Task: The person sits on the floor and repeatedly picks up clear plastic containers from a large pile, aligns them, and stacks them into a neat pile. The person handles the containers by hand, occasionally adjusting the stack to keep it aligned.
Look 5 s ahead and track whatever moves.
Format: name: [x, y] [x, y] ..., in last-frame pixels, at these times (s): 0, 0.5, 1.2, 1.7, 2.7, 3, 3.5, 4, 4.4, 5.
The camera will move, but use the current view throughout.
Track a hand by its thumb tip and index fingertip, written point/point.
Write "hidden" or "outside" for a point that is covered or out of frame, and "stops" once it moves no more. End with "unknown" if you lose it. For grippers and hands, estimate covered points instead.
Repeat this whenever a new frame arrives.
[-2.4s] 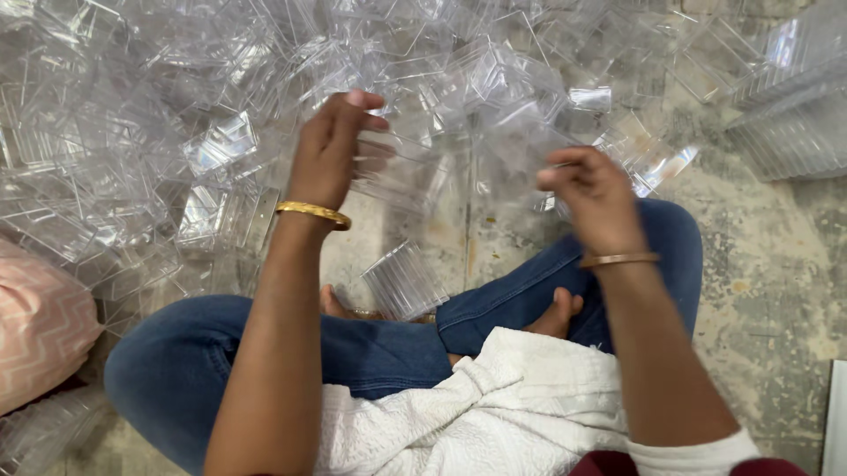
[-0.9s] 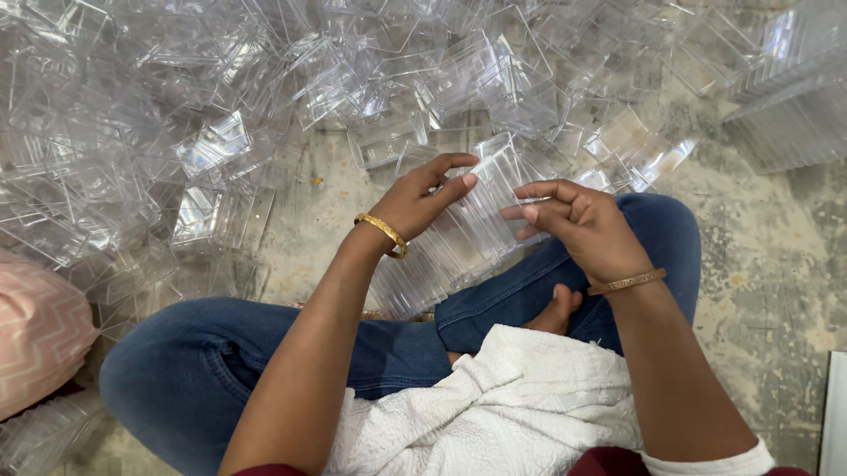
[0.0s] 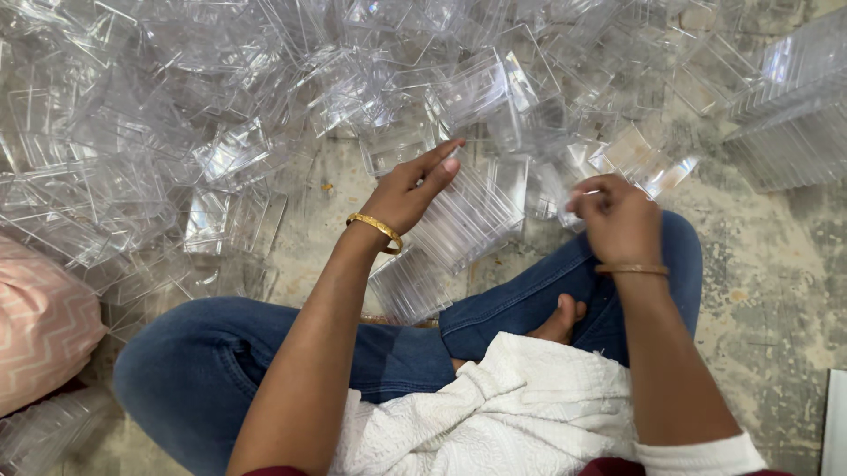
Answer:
long stack of clear plastic containers: [466, 214] [470, 225] [483, 231] [459, 221] [461, 267] [459, 256] [475, 259] [464, 245] [462, 234] [489, 262]
clear plastic container: [562, 182] [520, 196] [529, 193] hidden hidden hidden hidden hidden hidden hidden
clear plastic container: hidden hidden hidden hidden [552, 203] [545, 201] [530, 211] hidden hidden hidden
clear plastic container: hidden [546, 135] [546, 135] [546, 135] [546, 135] [546, 135] [546, 135] [546, 135] [576, 135] [553, 194]
left hand: [455, 164]/[460, 142] [473, 182]/[480, 153] [473, 198]/[485, 159] [431, 165]/[444, 134] [466, 211]/[480, 184] [466, 188]/[455, 170] [485, 204]/[493, 164] [456, 190]/[465, 151] [461, 171]/[465, 147] [495, 198]/[506, 174]
right hand: [582, 197]/[578, 190] [542, 202]/[530, 189] [556, 196]/[531, 180] [549, 193]/[532, 178] [553, 257]/[527, 238] [552, 211]/[557, 181] [547, 224]/[535, 224] [562, 175]/[591, 109] [552, 166]/[589, 130] [548, 166]/[527, 177]

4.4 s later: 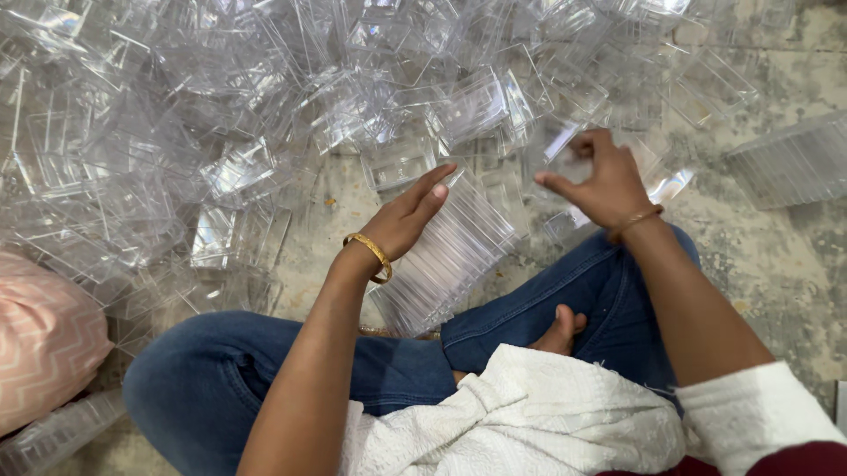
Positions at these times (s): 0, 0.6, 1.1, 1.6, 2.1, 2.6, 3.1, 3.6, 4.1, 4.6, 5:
long stack of clear plastic containers: [447, 249] [473, 276] [480, 233] [478, 199] [473, 214] [467, 210] [485, 224] [493, 253] [503, 253] [494, 253] [580, 234]
clear plastic container: [556, 156] [531, 213] hidden hidden hidden hidden hidden hidden hidden hidden hidden
left hand: [445, 189]/[452, 165] [477, 215]/[491, 192] [449, 175]/[458, 146] [430, 175]/[437, 153] [442, 185]/[448, 166] [403, 183]/[451, 183] [423, 182]/[430, 168] [479, 214]/[449, 161] [482, 213]/[452, 167] [455, 197]/[423, 157] [515, 261]/[503, 205]
right hand: [537, 184]/[573, 150] [530, 185]/[512, 195] [582, 165]/[551, 158] [470, 279]/[509, 216] [477, 290]/[500, 233] [532, 272]/[561, 212] [523, 294]/[539, 234] [517, 297]/[553, 214] [536, 297]/[555, 214] [545, 313]/[549, 233] [664, 225]/[744, 157]

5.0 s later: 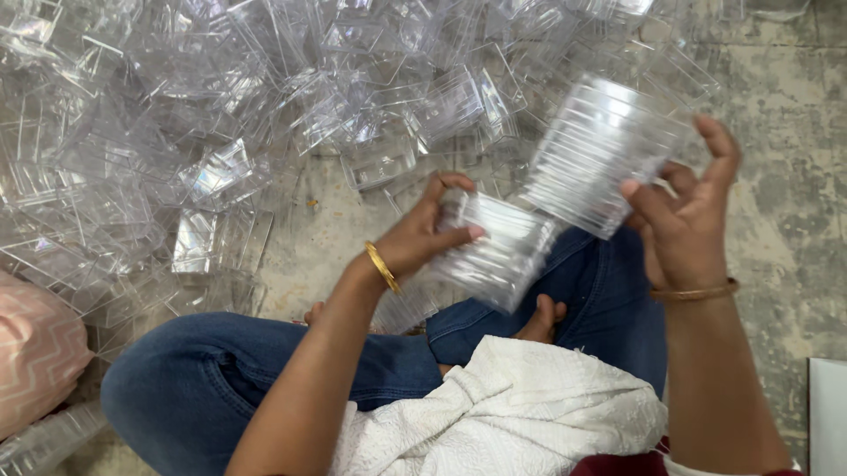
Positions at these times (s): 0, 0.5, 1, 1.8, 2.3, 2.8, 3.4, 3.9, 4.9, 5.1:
long stack of clear plastic containers: [543, 205] [502, 241] [490, 221] [453, 175] [462, 193] [458, 201] [478, 244] [480, 265] [473, 249] [476, 240]
left hand: [481, 234]/[469, 182] [480, 277]/[449, 155] [480, 250]/[438, 141] [440, 218]/[391, 133] [424, 193]/[408, 132] [420, 192]/[408, 130] [457, 201]/[457, 176] [472, 216]/[463, 220] [414, 166]/[434, 171] [422, 165]/[434, 168]
right hand: [621, 191]/[692, 122] [545, 236]/[577, 166] [526, 238]/[550, 186] [465, 276]/[471, 266] [439, 265]/[445, 260] [428, 280]/[436, 279] [535, 208]/[527, 186] [525, 231]/[523, 204] [493, 288]/[499, 215] [504, 272]/[518, 207]

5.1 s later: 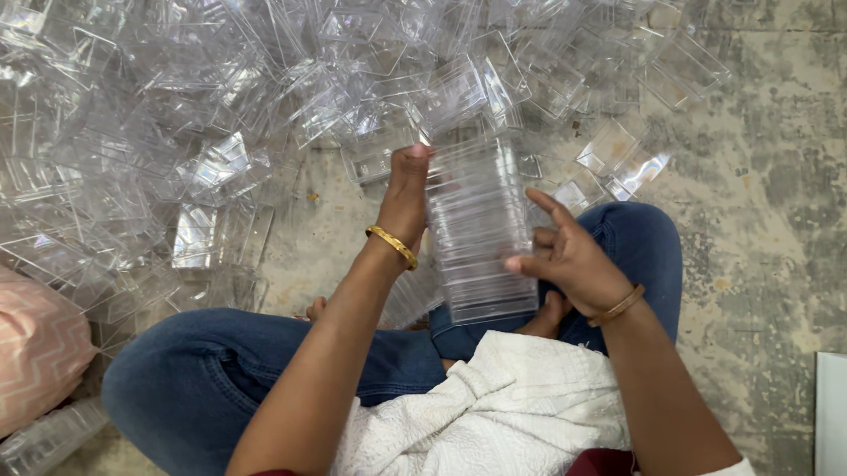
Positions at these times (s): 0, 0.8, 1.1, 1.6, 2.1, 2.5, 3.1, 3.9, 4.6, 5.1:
long stack of clear plastic containers: [480, 231] [466, 165] [436, 147] [430, 138] [423, 134] [414, 135] [454, 281] [452, 322] [452, 320] [456, 310]
clear plastic container: hidden [514, 285] [524, 274] [448, 240] [424, 241] [418, 274] hidden hidden hidden hidden
left hand: [420, 147]/[434, 152] [458, 196]/[370, 108] [435, 177]/[340, 100] [426, 170]/[332, 103] [418, 162]/[321, 100] [409, 165]/[315, 99] [422, 279]/[473, 190] [465, 296]/[457, 247] [457, 292]/[456, 249] [464, 238]/[475, 227]
right hand: [511, 266]/[527, 194] [507, 259]/[537, 185] [521, 257]/[520, 222] [466, 234]/[463, 245] [442, 237]/[444, 220] [427, 266]/[414, 250] [540, 234]/[523, 211] [501, 327]/[504, 263] [501, 325]/[508, 258] [506, 360]/[508, 295]

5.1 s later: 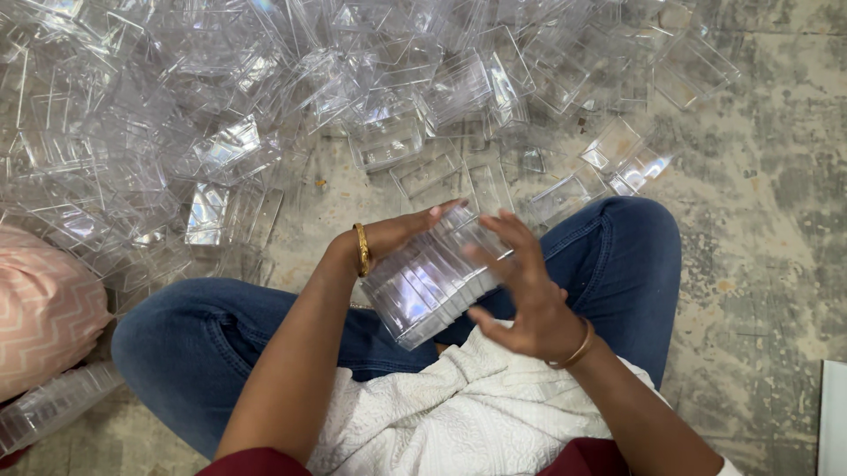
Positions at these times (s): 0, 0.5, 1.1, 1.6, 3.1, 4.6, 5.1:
long stack of clear plastic containers: [434, 278] [438, 278] [522, 174] [728, 54] hidden outside outside
clear plastic container: hidden hidden hidden [444, 118] [445, 48] outside outside
clear plastic container: hidden hidden hidden hidden outside [496, 106] [465, 104]
left hand: [441, 209]/[458, 204] [446, 205]/[459, 221] [473, 161]/[471, 121] [421, 97]/[414, 48] [424, 25]/[429, 29] outside outside
right hand: [469, 315]/[467, 250] [458, 316]/[441, 290] [542, 204]/[536, 160] [718, 88]/[782, 46] outside [504, 89]/[507, 87] [477, 82]/[478, 77]

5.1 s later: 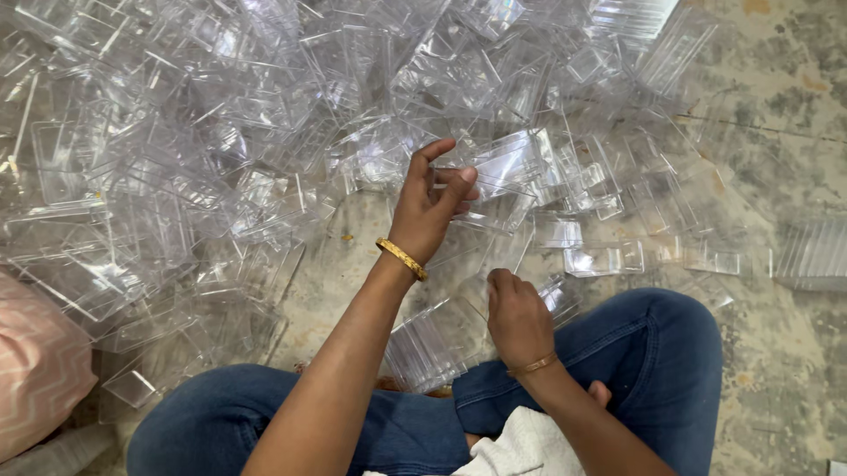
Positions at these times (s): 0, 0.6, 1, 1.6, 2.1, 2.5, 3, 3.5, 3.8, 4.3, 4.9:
clear plastic container: [479, 201] [483, 206] [481, 200] [487, 241] [512, 251] [508, 247] [526, 255] hidden hidden hidden hidden
clear plastic container: [474, 317] [459, 338] hidden hidden hidden hidden hidden hidden hidden hidden hidden
clear plastic container: [556, 299] [556, 299] [538, 308] [569, 289] [549, 266] [569, 259] [545, 288] [492, 333] [484, 339] [466, 342] hidden
clear plastic container: hidden hidden hidden [418, 209] [418, 209] [418, 209] [418, 209] [434, 202] [439, 205] [464, 205] [461, 225]
left hand: [471, 176]/[451, 145] [477, 185]/[459, 151] [479, 178]/[460, 147] [506, 247]/[496, 231] [512, 273]/[510, 233] [486, 269]/[505, 221] [499, 282]/[515, 234] [416, 161]/[427, 174] [419, 158]/[417, 177] [442, 174]/[423, 168] [450, 186]/[437, 176]
right hand: [491, 288]/[493, 281] [472, 321]/[466, 309] [555, 315]/[539, 280] [592, 268]/[592, 252] [552, 296]/[573, 234] [585, 297]/[607, 243] [545, 312]/[570, 252] [498, 342]/[519, 305] [488, 333]/[495, 311] [467, 332]/[475, 309] [487, 303]/[482, 258]

